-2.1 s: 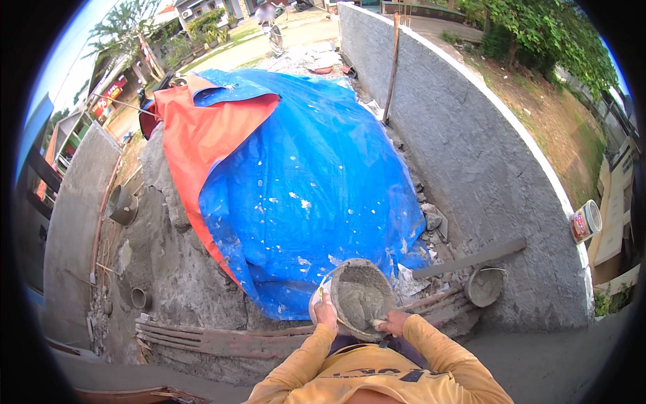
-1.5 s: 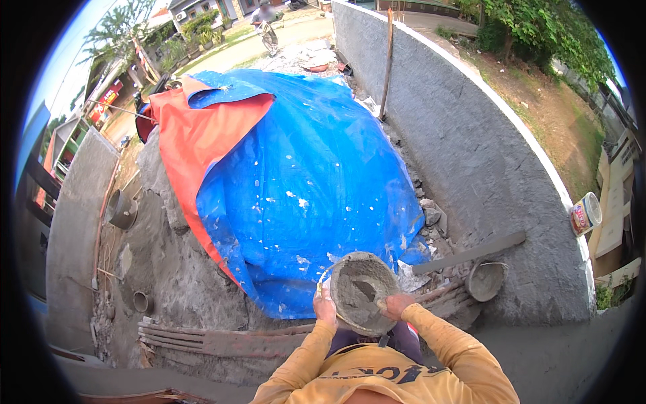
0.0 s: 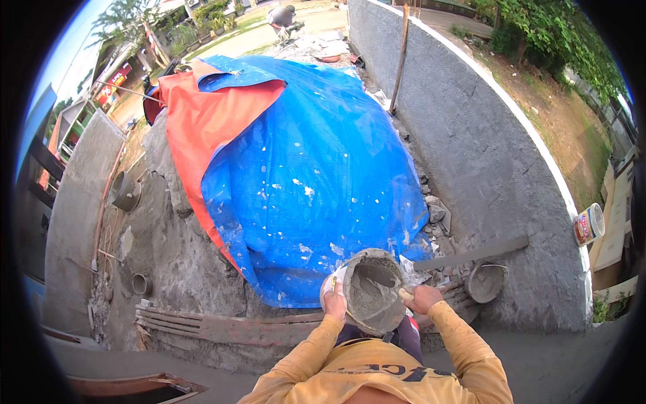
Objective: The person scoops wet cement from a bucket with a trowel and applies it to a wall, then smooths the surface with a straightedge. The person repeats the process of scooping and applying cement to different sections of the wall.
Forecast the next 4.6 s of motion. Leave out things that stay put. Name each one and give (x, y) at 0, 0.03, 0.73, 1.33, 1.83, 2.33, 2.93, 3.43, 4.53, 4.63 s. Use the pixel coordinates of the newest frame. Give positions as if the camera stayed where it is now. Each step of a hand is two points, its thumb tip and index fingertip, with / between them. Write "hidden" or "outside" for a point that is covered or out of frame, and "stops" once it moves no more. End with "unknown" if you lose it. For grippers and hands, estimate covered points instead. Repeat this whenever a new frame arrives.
white plastic cement bucket: (367, 292) (369, 291) (377, 293) (401, 345) (379, 367) (374, 362) (377, 362) (375, 354) stops
wooden-handled trowel: (385, 279) (386, 278) (389, 304) (398, 358) (362, 375) (387, 377) (373, 366) (366, 364) (383, 380) (388, 379)
left hand: (337, 277)/(347, 287) (337, 277)/(347, 287) (356, 273)/(358, 280) (398, 312)/(397, 319) (391, 343)/(385, 344) (371, 348)/(374, 336) (374, 349)/(376, 336) (369, 341)/(369, 327) (364, 347)/(366, 337) (365, 345)/(368, 334)
right hand: (406, 304)/(413, 297) (407, 301)/(415, 294) (399, 323)/(407, 313) (377, 384)/(385, 385) (359, 391)/(363, 394) (375, 393)/(382, 395) (357, 382)/(365, 384) (351, 381)/(359, 382) outside outside

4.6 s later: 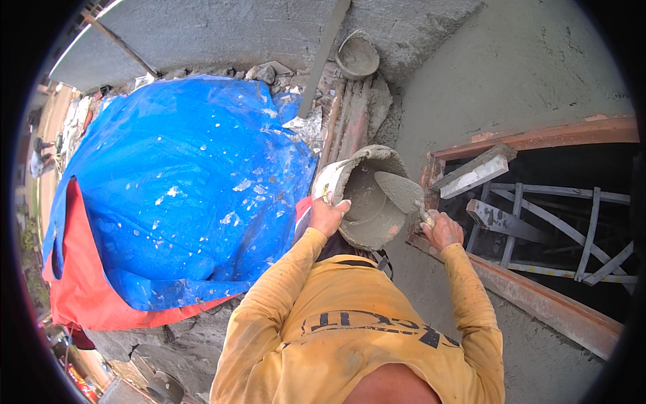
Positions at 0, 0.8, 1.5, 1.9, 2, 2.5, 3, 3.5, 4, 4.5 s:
white plastic cement bucket: (363, 196) (357, 192) (367, 193) (365, 184) (370, 184) (359, 182) (378, 163) (399, 172) (371, 140) (353, 121)
wooden-handled trowel: (404, 194) (393, 183) (377, 204) (416, 178) (439, 171) outside (476, 173) (401, 183) (467, 68) (614, 99)
left hand: (348, 200)/(338, 192) (344, 193)/(329, 190) (344, 199)/(339, 190) (343, 191)/(337, 184) (348, 192)/(341, 184) (333, 190)/(326, 183) (366, 161)/(357, 154) (381, 160)/(377, 155) (356, 136)/(350, 130) (337, 114)/(331, 108)
right hand: (426, 227)/(434, 215) (415, 212)/(421, 198) (399, 238)/(404, 228) (434, 219)/(443, 211) (454, 210)/(463, 208) (529, 45)/(514, 43) (490, 214)/(496, 207) (408, 227)/(417, 218) (503, 130)/(513, 113) (611, 126)/(604, 126)

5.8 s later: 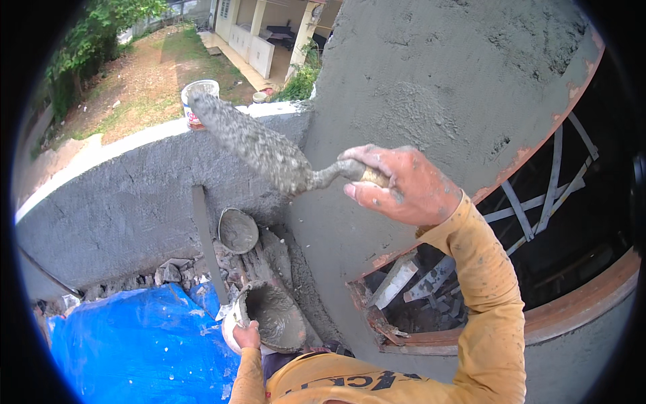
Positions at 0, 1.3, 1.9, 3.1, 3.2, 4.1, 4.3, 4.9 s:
white plastic cement bucket: (266, 318) (312, 289) (247, 278) (282, 255) (271, 264) (268, 248) (282, 240) (264, 258)
wooden-handled trowel: (275, 160) (337, 274) outside (308, 184) (294, 128) (319, 257) (299, 260) (314, 160)
left hand: (254, 323)/(247, 320) (291, 291)/(286, 288) (237, 283)/(229, 281) (265, 255)/(262, 249) (257, 264)/(252, 260) (263, 243)/(255, 239) (278, 242)/(271, 238) (253, 259)/(247, 260)
right hand: (354, 188)/(352, 159) (369, 295)/(371, 282) outside (352, 207)/(355, 194) (348, 154)/(351, 136) (352, 268)/(352, 258) (316, 271)/(318, 260) (358, 182)/(358, 165)

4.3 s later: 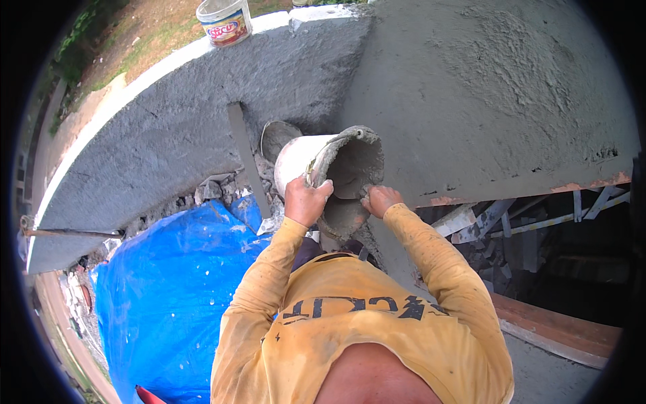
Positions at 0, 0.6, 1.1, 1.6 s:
white plastic cement bucket: (333, 177) (308, 186) (274, 202) (305, 167)
wooden-handled trowel: (348, 190) (382, 83) hidden (356, 179)
left hand: (328, 180)/(319, 173) (295, 189)/(289, 188) (263, 208)/(251, 210) (304, 171)/(296, 173)
right hand: (367, 204)/(370, 191) (441, 124)/(442, 99) unknown

